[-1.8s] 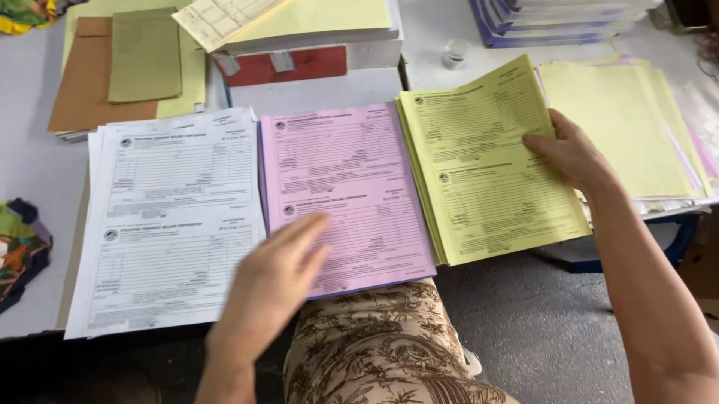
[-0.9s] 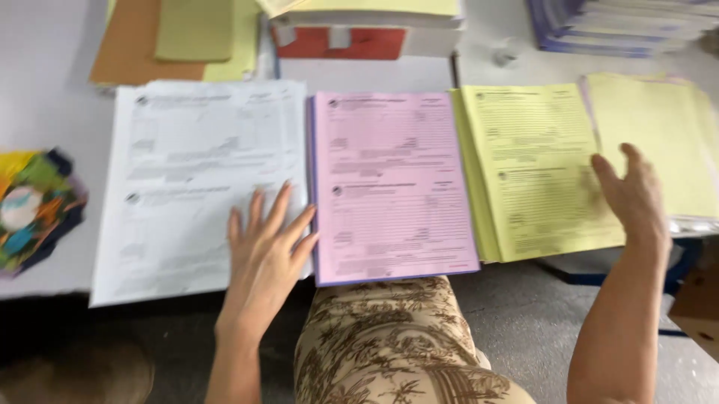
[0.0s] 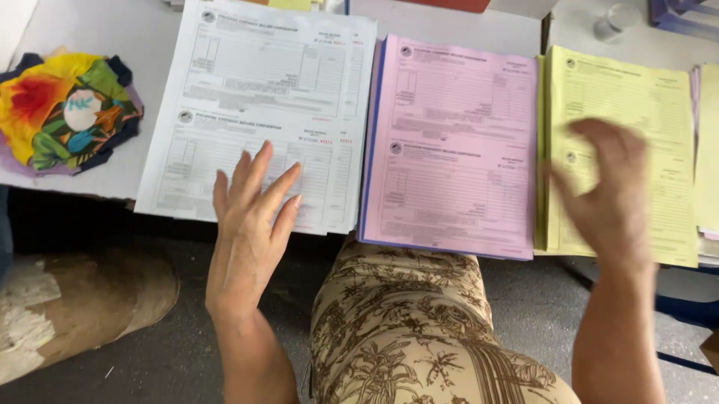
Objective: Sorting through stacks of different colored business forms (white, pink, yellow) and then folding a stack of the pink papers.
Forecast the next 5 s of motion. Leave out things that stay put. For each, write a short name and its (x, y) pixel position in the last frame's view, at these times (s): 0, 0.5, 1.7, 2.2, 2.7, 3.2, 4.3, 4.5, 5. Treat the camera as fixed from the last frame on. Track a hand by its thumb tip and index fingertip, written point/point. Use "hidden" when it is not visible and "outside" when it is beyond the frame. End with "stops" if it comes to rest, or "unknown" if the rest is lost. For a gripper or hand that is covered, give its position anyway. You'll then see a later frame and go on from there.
stack of pink forms: (453, 146) (452, 142) (463, 147) (535, 57) (289, 143) (301, 91) (258, 94) (299, 85) (274, 143)
stack of white forms: (264, 118) (250, 119) (261, 209) stops
left hand: (301, 202)/(297, 171) (304, 215)/(304, 184) (402, 209)/(416, 177) (304, 9)/outside (195, 92)/(183, 57) (195, 32)/(206, 70) (91, 56)/(122, 50) (194, 36)/(204, 19) (227, 52)/outside
right hand: (541, 168)/(567, 127) (409, 244)/(401, 206) (432, 222)/(438, 172) outside (350, 65)/(367, 47) (381, 20)/(386, 37) (375, 87)/(396, 70) (371, 49)/(380, 64) (345, 140)/(305, 79)

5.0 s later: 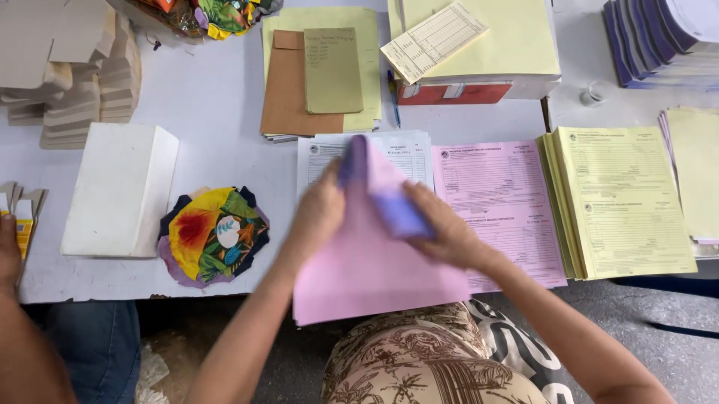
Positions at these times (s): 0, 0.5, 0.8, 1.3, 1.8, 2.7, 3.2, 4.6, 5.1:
stack of pink forms: (376, 241) (380, 249) (389, 245) (400, 245) (395, 222) (406, 192) (404, 222) (363, 231) (485, 196)
left hand: (341, 190)/(341, 152) (343, 233)/(311, 192) (333, 227)/(328, 215) (304, 279)/(296, 257) (319, 248)/(301, 235) (349, 193)/(366, 172) (342, 210)/(375, 185) (284, 264)/(252, 242) (349, 141)/(356, 128)
right hand: (425, 232)/(396, 200) (426, 250)/(412, 208) (432, 209)/(434, 186) (510, 253)/(506, 242) (486, 221)/(489, 215) (439, 181)/(436, 174) (444, 189)/(436, 159) (452, 230)/(449, 213) (540, 204)/(567, 186)

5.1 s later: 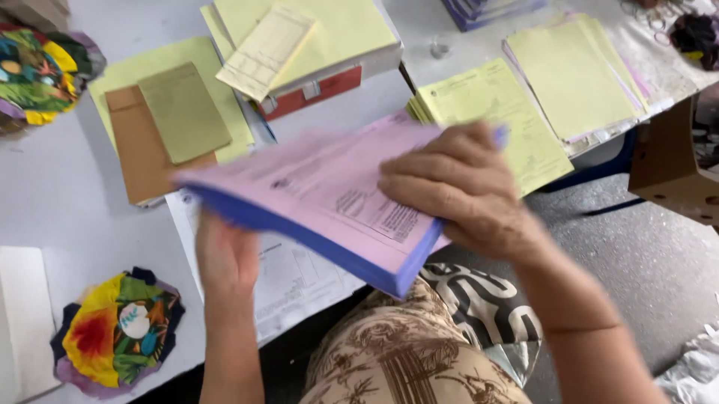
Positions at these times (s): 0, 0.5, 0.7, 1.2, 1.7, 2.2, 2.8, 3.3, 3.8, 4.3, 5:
stack of pink forms: (348, 202) (401, 159) (395, 187) (394, 190) (388, 197) stops
stack of white forms: (286, 275) (286, 275) (286, 275) (286, 275) (286, 275) (251, 240) (241, 248) (249, 243) (265, 265) (274, 268) (251, 254)
left hand: (207, 196)/(220, 176) (339, 155)/(335, 134) (347, 172)/(334, 145) (344, 175)/(314, 145) (110, 374)/(86, 359) (214, 392)/(221, 377) (193, 361)/(199, 345) (233, 344)/(243, 322) (176, 282)/(163, 261) (214, 279)/(183, 260) (180, 338)/(156, 320)
right hand: (382, 198)/(381, 181) (427, 240)/(406, 227) (411, 251)/(400, 243) (397, 294)/(388, 249) (283, 353)/(239, 317) (293, 323)/(255, 299) (279, 317)/(263, 301) (277, 298)/(244, 289) (298, 207)/(297, 177) (303, 228)/(282, 197) (348, 212)/(342, 206)

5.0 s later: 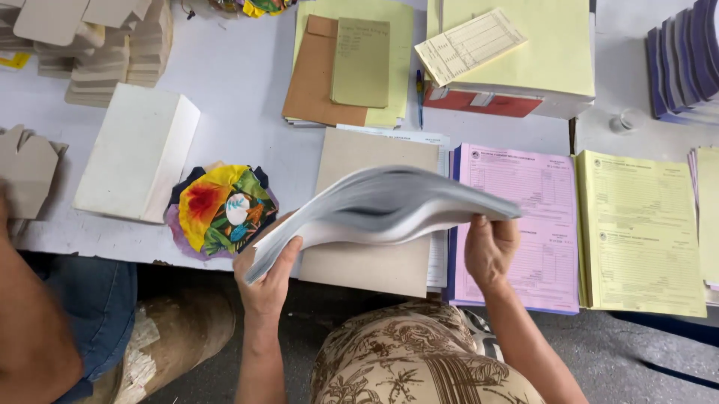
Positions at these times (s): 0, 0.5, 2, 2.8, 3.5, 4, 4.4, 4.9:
stack of white forms: (382, 208) (374, 215) (381, 239) (375, 222) (408, 217) (393, 232) (381, 244) (392, 204)
left hand: (299, 243)/(288, 217) (300, 241)/(273, 206) (330, 227)/(328, 232) (295, 246)/(275, 221) (359, 238)/(389, 226) (349, 232)/(365, 200) (344, 244)/(318, 213) (286, 276)/(287, 263)
right hand: (485, 220)/(481, 212) (451, 208)/(460, 187) (434, 209)/(441, 197) (458, 228)/(462, 205) (448, 197)/(445, 196) (425, 232)/(435, 179) (425, 235)/(435, 203) (477, 241)/(476, 226)

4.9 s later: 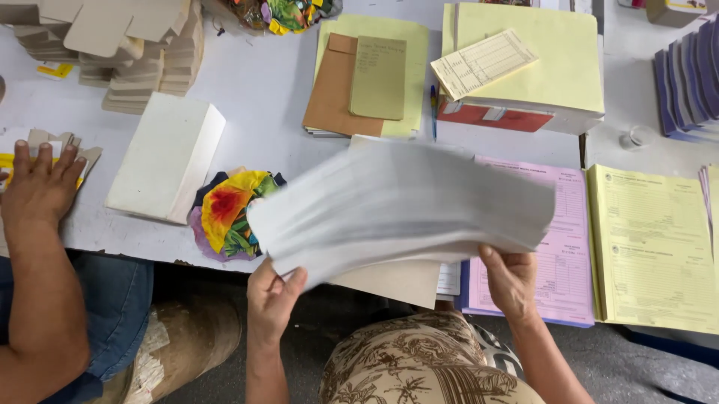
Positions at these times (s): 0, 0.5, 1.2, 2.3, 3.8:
stack of white forms: (404, 208) (391, 224) (391, 217) (389, 207) (398, 213)
gray-brown cardboard sheet: (393, 281) (393, 281) (393, 281) (409, 102) hidden
left hand: (302, 273)/(303, 261) (314, 246)/(300, 230) (310, 188)/(318, 198) (335, 216)/(334, 190) (357, 215)/(351, 195)
right hand: (486, 246)/(485, 232) (464, 234)/(465, 226) (377, 275)/(372, 272) (455, 219)/(476, 183) (443, 215)/(455, 201)

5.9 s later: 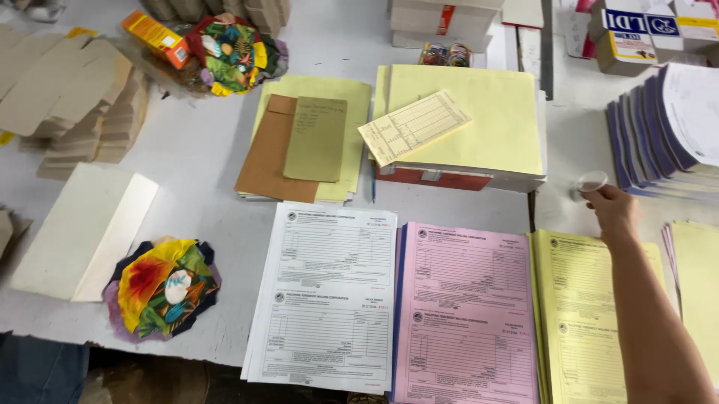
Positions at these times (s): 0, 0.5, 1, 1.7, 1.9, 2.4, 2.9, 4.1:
stack of white forms: (326, 297) (326, 297) (326, 297) (326, 297) (326, 297) (326, 297) (326, 297) (295, 292)
single white form: hidden hidden hidden hidden hidden hidden (322, 324) (474, 320)
right hand: (585, 194)/(590, 187) (579, 193)/(588, 191) (591, 192)/(590, 192) outside outside outside outside/(310, 386) outside

